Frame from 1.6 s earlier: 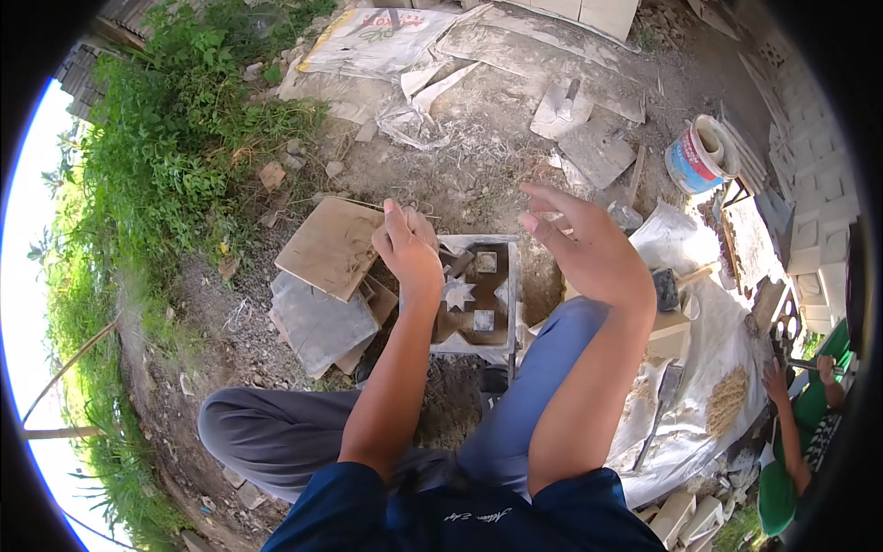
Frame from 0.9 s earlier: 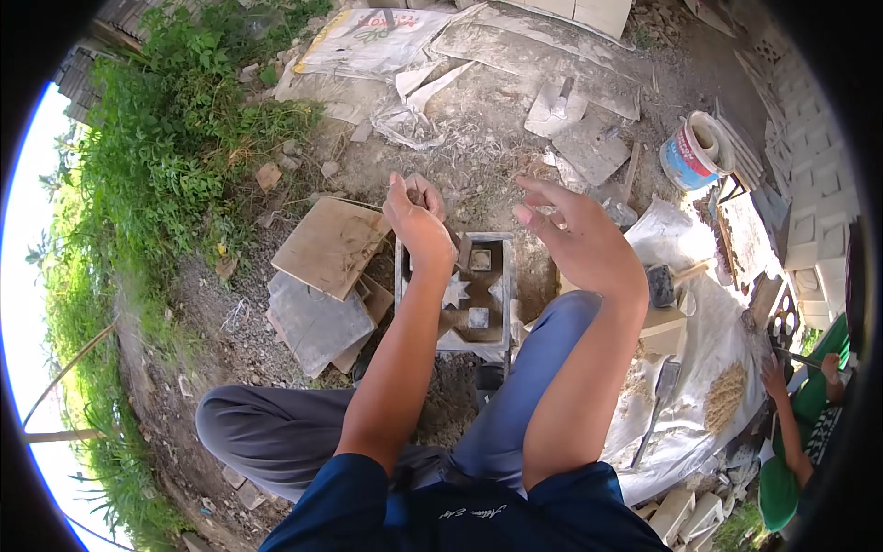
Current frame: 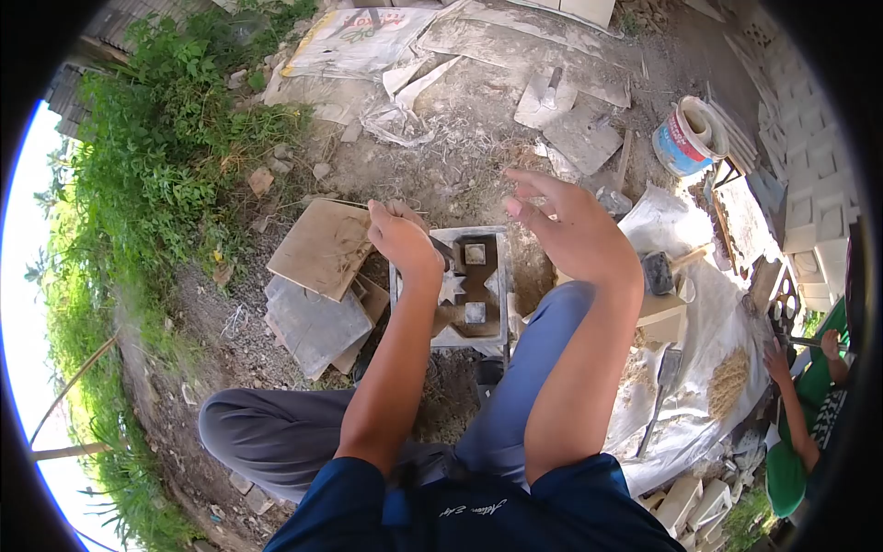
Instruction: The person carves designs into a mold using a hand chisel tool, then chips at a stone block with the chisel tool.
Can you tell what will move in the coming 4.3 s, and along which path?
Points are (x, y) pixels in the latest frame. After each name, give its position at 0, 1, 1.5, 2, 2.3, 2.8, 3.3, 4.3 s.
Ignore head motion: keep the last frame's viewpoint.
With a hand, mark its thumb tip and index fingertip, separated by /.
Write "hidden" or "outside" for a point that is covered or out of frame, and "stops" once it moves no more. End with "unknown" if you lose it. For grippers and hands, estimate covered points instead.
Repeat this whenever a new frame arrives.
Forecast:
metal hand chisel tool: (439, 247) (406, 253) (430, 247) (378, 226) (395, 232) (388, 240) (373, 245) (399, 242)
left hand: (360, 205)/(399, 225) (378, 219)/(407, 221) (391, 270)/(388, 267) (398, 272)/(397, 289) stops
right hand: (507, 202)/(512, 175) (415, 244)/(419, 201) (429, 194)/(444, 231) (399, 184)/(413, 224) (401, 196)/(414, 231) (390, 210)/(414, 239) (372, 212)/(399, 245) (399, 192)/(408, 225)

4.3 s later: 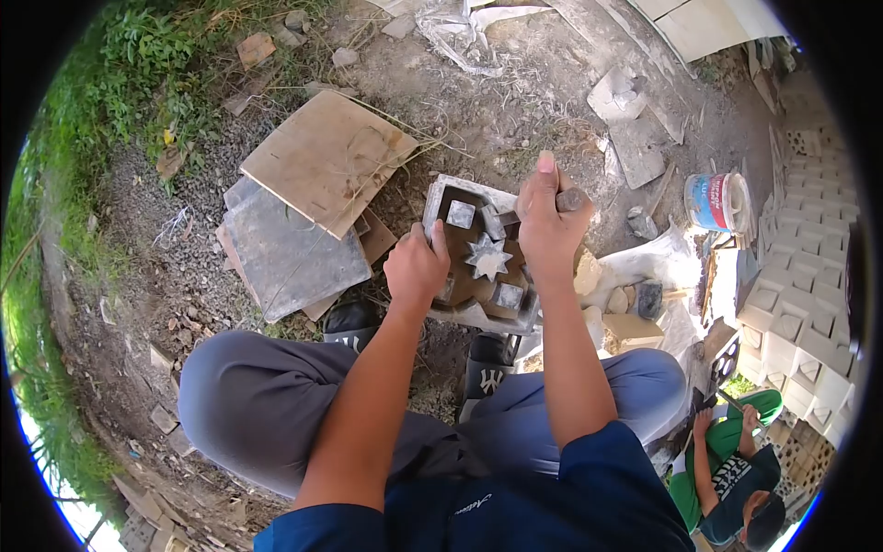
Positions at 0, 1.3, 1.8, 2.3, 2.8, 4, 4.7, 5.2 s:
metal hand chisel tool: (510, 218) (534, 211) (513, 211) (506, 220) (504, 214) (501, 240) (487, 234) (492, 247)
right hand: (542, 157)/(528, 200) (615, 206)/(564, 188) (583, 215)/(543, 199) (557, 204)/(520, 207) (528, 194)/(523, 204) (455, 220)/(468, 247) (436, 198)/(455, 236) (458, 199)/(470, 245)

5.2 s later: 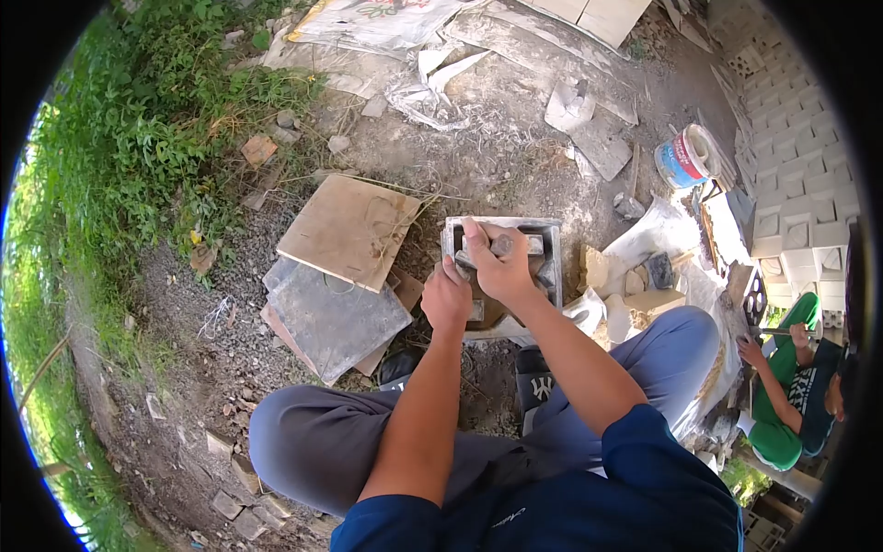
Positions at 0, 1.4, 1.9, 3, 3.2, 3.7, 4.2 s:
metal hand chisel tool: (499, 247) (496, 242) (513, 267) (479, 263) (474, 273) (472, 286) (499, 318)
left hand: (447, 257)/(449, 271) (452, 255)/(452, 269) (444, 257)/(449, 272) (430, 270)/(453, 264) (429, 275)/(453, 266) (411, 284)/(443, 278) (405, 287)/(437, 278)
right hand: (464, 219)/(483, 253) (466, 232)/(489, 258) (500, 238)/(502, 267) (503, 254)/(495, 257) (475, 273)/(478, 271) (458, 284)/(464, 282) (480, 329)/(483, 320)

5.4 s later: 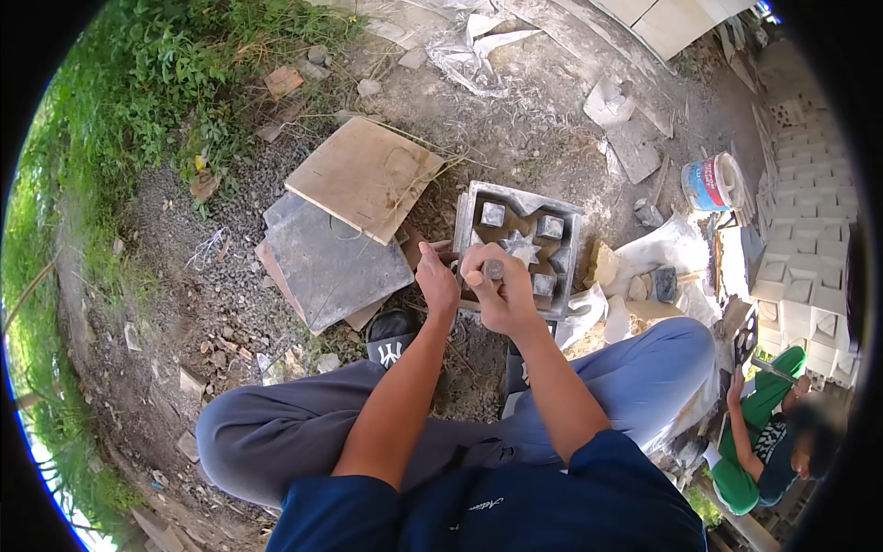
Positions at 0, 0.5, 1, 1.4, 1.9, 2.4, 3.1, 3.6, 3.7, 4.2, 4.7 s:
metal hand chisel tool: (493, 270) (512, 245) (531, 250) (514, 246) (507, 248) (501, 263) (513, 264) (520, 271) (512, 278) (523, 273) (523, 272)
right hand: (465, 285)/(473, 279) (565, 271)/(552, 250) (567, 248)/(562, 243) (567, 266)/(528, 255) (534, 261)/(513, 249) (520, 276)/(514, 261) (523, 282)/(523, 266) (505, 281)/(514, 265) (492, 286)/(504, 273) (515, 284)/(517, 273) (511, 281)/(515, 272)

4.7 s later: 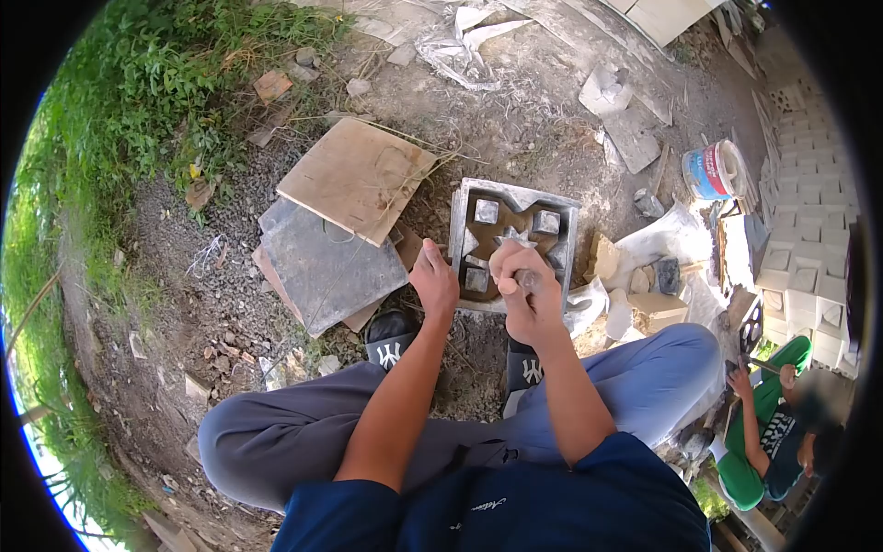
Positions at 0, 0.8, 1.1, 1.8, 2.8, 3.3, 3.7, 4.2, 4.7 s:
metal hand chisel tool: (512, 275) (687, 289) (664, 276) (597, 265) (588, 267) (597, 230) (562, 211) (558, 210) (564, 200)
left hand: (424, 237)/(440, 248) (517, 258)/(458, 228) (520, 254)/(458, 210) (518, 252)/(458, 209) stops
right hand: (498, 285)/(504, 275) (737, 294)/(722, 303) (720, 296)/(688, 288) (602, 237)/(601, 271) (606, 247)/(592, 273) (644, 203)/(621, 238) (591, 187)/(574, 214) (579, 185)/(562, 206) (606, 179)/(578, 204)

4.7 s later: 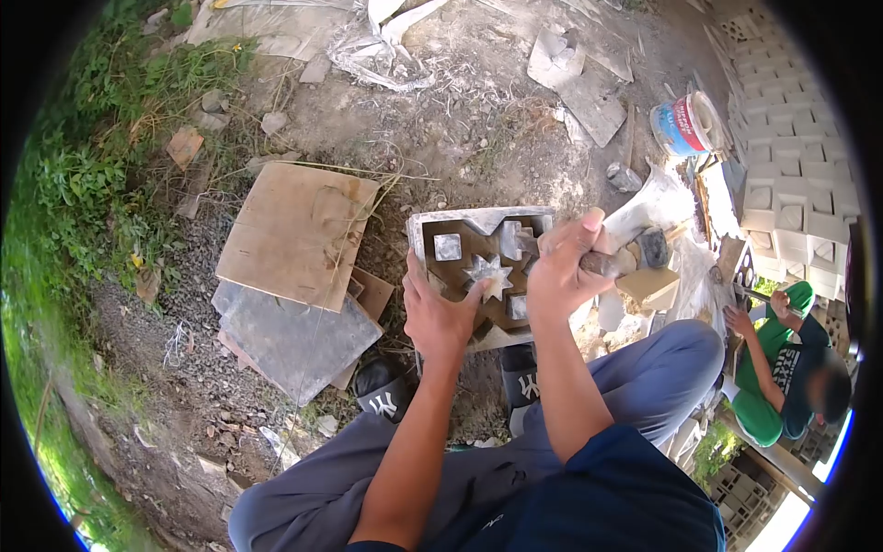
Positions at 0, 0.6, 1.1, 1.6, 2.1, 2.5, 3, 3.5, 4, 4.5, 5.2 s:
metal hand chisel tool: (541, 250) (538, 231) (524, 239) (536, 239) (602, 305) (759, 415) (785, 379) (691, 306) (656, 312) (672, 355) (663, 379)
left hand: (486, 286)/(407, 256) (486, 285)/(409, 254) (487, 284)/(409, 253) (485, 279)/(408, 253) (472, 271)/(417, 256) (466, 284)/(450, 275) (579, 330)/(573, 306) (592, 316)/(600, 291) (606, 337)/(617, 312) (584, 374)/(597, 337) (586, 390)/(609, 350)
right hand: (592, 216)/(558, 248) (580, 184)/(557, 221) (564, 235)/(551, 237) (566, 260)/(554, 249) (594, 295)/(600, 296) (758, 420)/(754, 411) (793, 384)/(786, 371) (701, 309)/(692, 307) (672, 321)/(664, 314) (688, 364)/(680, 356) (677, 384)/(670, 379)

